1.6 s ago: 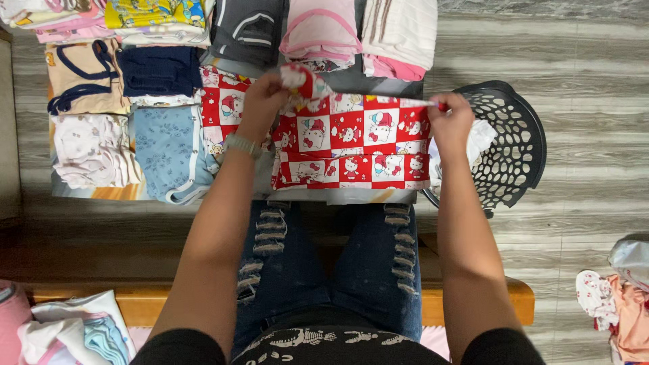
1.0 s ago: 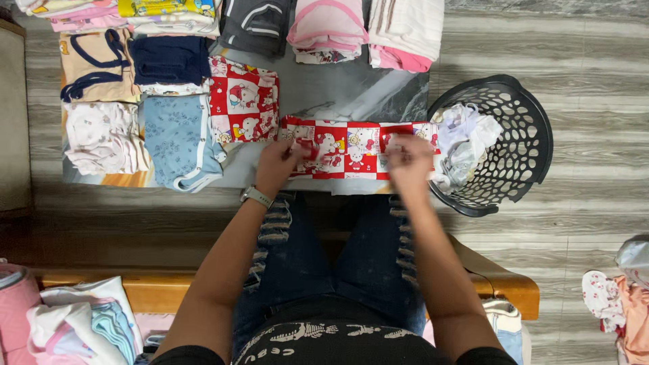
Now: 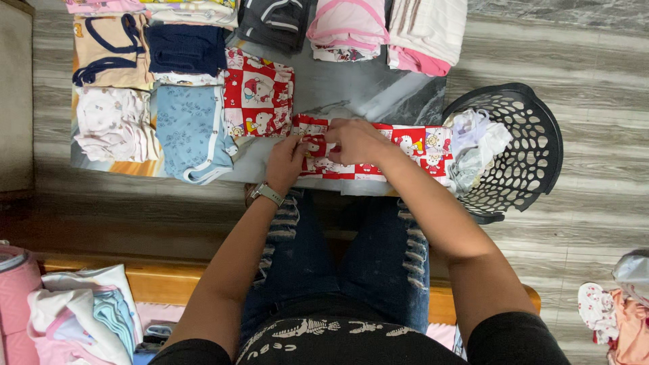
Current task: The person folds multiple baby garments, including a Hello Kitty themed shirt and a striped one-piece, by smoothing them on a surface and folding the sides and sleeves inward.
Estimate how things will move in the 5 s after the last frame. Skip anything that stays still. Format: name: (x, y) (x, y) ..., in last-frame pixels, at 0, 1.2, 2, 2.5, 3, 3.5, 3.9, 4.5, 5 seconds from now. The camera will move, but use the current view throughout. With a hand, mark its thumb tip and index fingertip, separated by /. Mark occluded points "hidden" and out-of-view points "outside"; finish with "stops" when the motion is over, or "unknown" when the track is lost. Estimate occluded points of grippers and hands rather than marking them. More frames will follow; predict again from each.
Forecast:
red Hello Kitty shorts: (258, 94) (258, 94) (269, 87) (380, 124) (349, 135) (351, 145) (342, 144) (325, 140) (323, 138)
left hand: (305, 145)/(303, 141) (318, 156)/(308, 130) (278, 150)/(275, 139) (335, 140)/(330, 120) (353, 164)/(347, 138) (296, 153)/(300, 135) (287, 154)/(284, 145) (281, 133)/(304, 139) (289, 158)/(284, 136)
right hand: (332, 158)/(329, 145) (369, 145)/(406, 124) (277, 89)/(280, 75) (380, 125)/(391, 118) (356, 144)/(357, 128) (425, 137)/(439, 119) (346, 158)/(364, 141) (313, 166)/(320, 146) (321, 152)/(319, 140)

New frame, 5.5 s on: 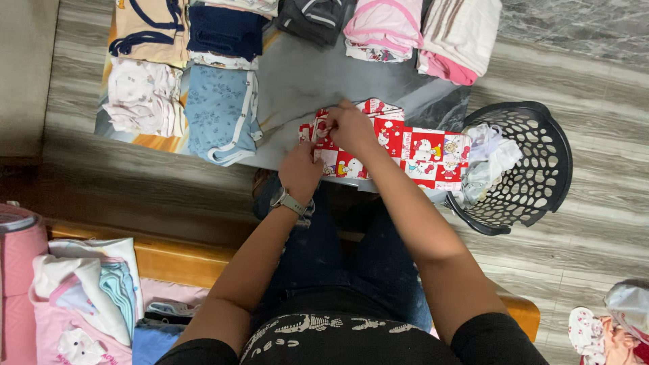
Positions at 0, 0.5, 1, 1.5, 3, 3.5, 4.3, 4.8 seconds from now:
red Hello Kitty shirt: (404, 154) (404, 154) (404, 154) (404, 154) (404, 154) (404, 154) (378, 155) (372, 147)
red Hello Kitty shorts: (357, 132) (358, 129) (360, 130) (360, 133) (394, 137) (395, 138) (432, 160) (423, 152)
left hand: (320, 159)/(313, 148) (320, 162)/(314, 160) (320, 149)/(313, 145) (315, 150)/(303, 141) (395, 174)/(397, 145) (384, 167)/(390, 143) (368, 166)/(368, 141) (351, 161)/(356, 135)
right hand: (335, 129)/(331, 124) (335, 120)/(328, 112) (334, 121)/(328, 113) (327, 147)/(332, 135) (403, 152)/(403, 145) (398, 145)/(400, 138) (432, 177)/(444, 171) (415, 170)/(431, 163)

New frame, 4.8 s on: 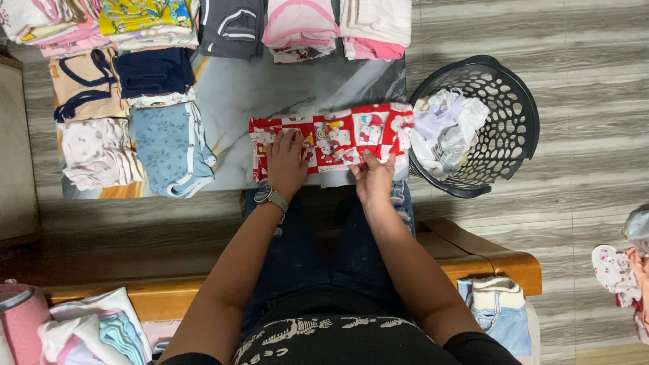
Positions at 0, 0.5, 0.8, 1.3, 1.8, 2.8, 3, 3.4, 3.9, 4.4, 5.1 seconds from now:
red Hello Kitty shirt: (331, 142) (328, 145) (331, 143) (359, 138) (377, 136) (373, 143) (378, 147) (348, 131) (335, 109) (351, 89) (307, 33)
folded pink lettered shirt: (301, 19) (301, 19) (301, 19) (301, 19) (301, 19) (301, 19) (301, 19) (301, 19) (308, 47) outside outside
left hand: (302, 161)/(299, 135) (295, 146)/(290, 126) (282, 148)/(259, 138) (348, 141)/(343, 125) (372, 154)/(374, 130) (360, 154)/(346, 150) (356, 148)/(349, 139) (331, 76)/(329, 73) (293, 21)/(283, 21) outside outside
right hand: (366, 153)/(380, 142) (367, 155)/(379, 149) (338, 178)/(334, 171) (385, 125)/(363, 124) (398, 149)/(396, 132) (379, 131)/(372, 107) (383, 140)/(374, 121) (360, 130)/(352, 117) (339, 103)/(340, 99) (356, 80)/(356, 77) (309, 23)/(317, 15)

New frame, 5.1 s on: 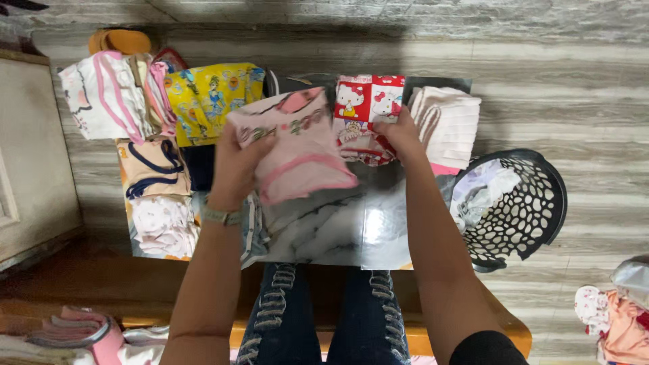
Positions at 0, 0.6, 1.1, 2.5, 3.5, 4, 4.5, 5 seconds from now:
folded pink lettered shirt: (291, 145) (370, 115) (391, 114) (377, 129) stops
gray and white striped onesie: (479, 203) (479, 203) (479, 203) (492, 212) (392, 191) (377, 229) (384, 212) (349, 206)
left hand: (274, 141)/(264, 112) (358, 98)/(351, 88) (388, 137)/(385, 107) (502, 277)/(525, 249) (382, 320)/(383, 314) (324, 309)/(334, 287) (346, 274)/(350, 268) (261, 323)/(261, 325)
right hand: (375, 124)/(384, 105) (382, 132)/(386, 116) (393, 167)/(415, 141) (539, 269)/(556, 261) (407, 291)/(420, 282) (459, 319)/(465, 315) (439, 318)/(421, 290) (466, 281)/(468, 287)

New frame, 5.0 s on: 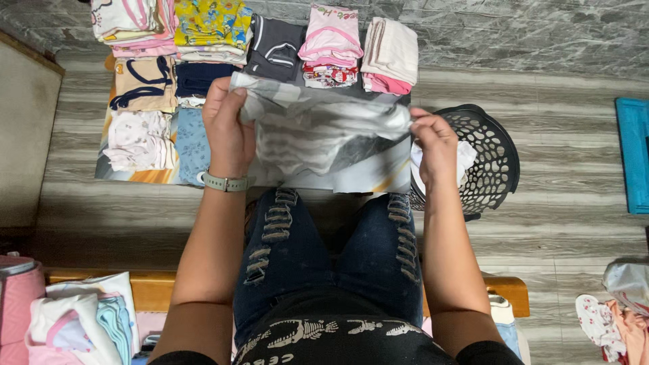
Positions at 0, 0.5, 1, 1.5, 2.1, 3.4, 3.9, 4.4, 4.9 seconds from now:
gray and white striped onesie: (319, 124) (350, 119) (347, 131) (338, 130) (367, 96) (344, 80) (330, 139) (333, 145) (335, 147)
left hand: (242, 92)/(242, 86) (270, 94)/(275, 88) (297, 118)/(303, 124) (272, 110)/(275, 105) (289, 125)/(289, 118) (275, 104)/(276, 92) (283, 169)/(282, 167) (350, 132)/(351, 130) (345, 143)/(347, 135)
right hand: (416, 126)/(417, 126) (480, 106)/(443, 90) (409, 124)/(401, 126) (403, 127)/(403, 129) (416, 131)/(431, 114) (406, 120)/(417, 106) (366, 174)/(372, 174) (365, 179)/(369, 178) (364, 178)/(367, 177)

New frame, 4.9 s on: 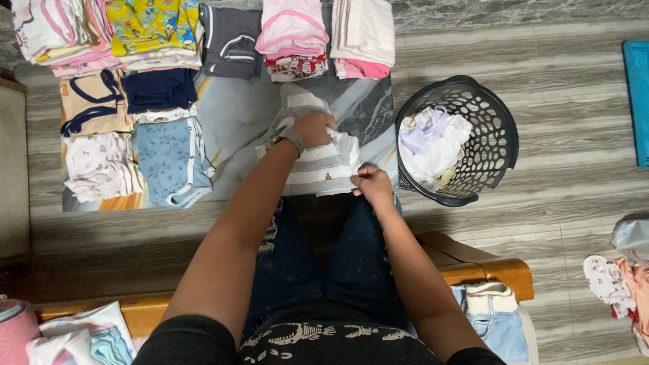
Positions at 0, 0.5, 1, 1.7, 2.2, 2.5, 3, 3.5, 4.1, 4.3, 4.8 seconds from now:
gray and white striped onesie: (316, 150) (316, 148) (312, 144) (313, 139) (314, 146) (314, 148) (314, 145) (274, 133) (300, 150) (298, 153) (278, 82)
left hand: (329, 141)/(330, 131) (325, 123)/(312, 135) (330, 143)/(327, 138) (333, 162)/(337, 150) (331, 139)/(324, 117) (334, 141)/(330, 130) (320, 130)/(324, 116) (234, 123)/(222, 108) (238, 124)/(236, 130) (237, 128)/(234, 134) (195, 86)/(189, 80)
right hand: (353, 178)/(356, 176) (353, 179)/(357, 177) (353, 179)/(357, 177) (353, 149)/(353, 147) (362, 139)/(364, 135) (355, 179)/(363, 175) (352, 156)/(358, 151) (348, 134)/(350, 129) (336, 118)/(351, 105) (336, 125)/(348, 117) (357, 71)/(370, 51)

